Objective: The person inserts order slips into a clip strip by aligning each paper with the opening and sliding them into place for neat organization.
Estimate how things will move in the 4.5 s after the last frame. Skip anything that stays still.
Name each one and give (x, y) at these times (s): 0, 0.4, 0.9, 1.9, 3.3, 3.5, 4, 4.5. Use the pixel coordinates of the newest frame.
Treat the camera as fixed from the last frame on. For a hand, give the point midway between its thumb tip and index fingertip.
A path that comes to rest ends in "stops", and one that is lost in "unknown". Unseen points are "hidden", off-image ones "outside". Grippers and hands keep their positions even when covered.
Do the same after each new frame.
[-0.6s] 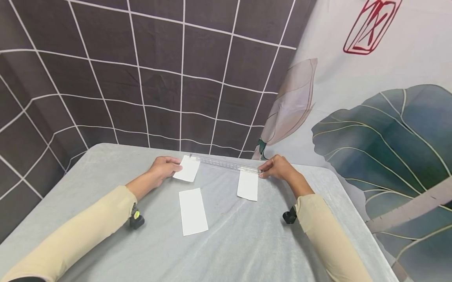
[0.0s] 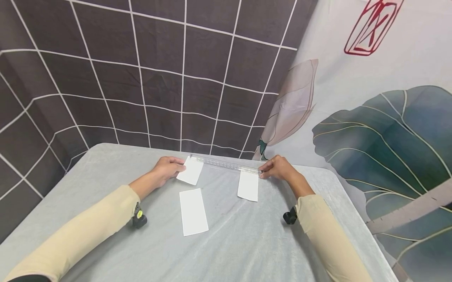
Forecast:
white paper order slip: (191, 171) (192, 171) (195, 171) (199, 172) (205, 174) (206, 174) stops
left hand: (186, 167) (188, 166) (190, 166) (195, 167) (201, 167) (202, 167) (204, 167) (206, 168)

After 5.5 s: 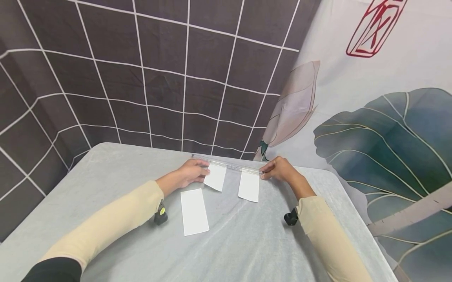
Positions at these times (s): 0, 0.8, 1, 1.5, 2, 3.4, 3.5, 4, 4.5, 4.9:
white paper order slip: (215, 176) (220, 177) (222, 178) (226, 179) (228, 180) stops
left hand: (212, 170) (216, 171) (218, 171) (221, 172) (223, 172) (220, 176) (219, 176) (211, 178) (207, 189) (200, 203)

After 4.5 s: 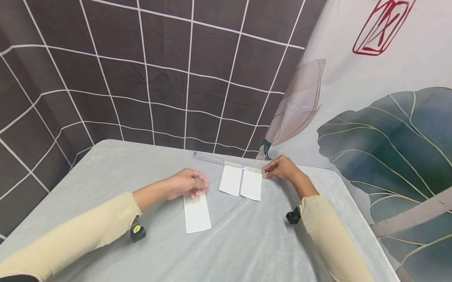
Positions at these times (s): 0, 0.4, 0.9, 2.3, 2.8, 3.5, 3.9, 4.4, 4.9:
white paper order slip: (197, 210) (197, 210) (197, 209) (190, 190) (186, 177) (187, 169) (190, 169) stops
left hand: (209, 188) (202, 201) (189, 211) (186, 182) (182, 170) (183, 164) (187, 163) stops

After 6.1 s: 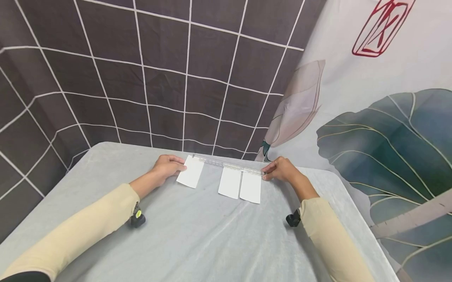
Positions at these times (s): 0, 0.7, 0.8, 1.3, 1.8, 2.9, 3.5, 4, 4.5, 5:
white paper order slip: (191, 172) (196, 173) (196, 172) (198, 172) (201, 173) (208, 175) (207, 176) stops
left hand: (187, 167) (192, 168) (193, 168) (194, 167) (198, 168) (204, 169) (195, 162) (195, 158) (196, 157) (193, 161)

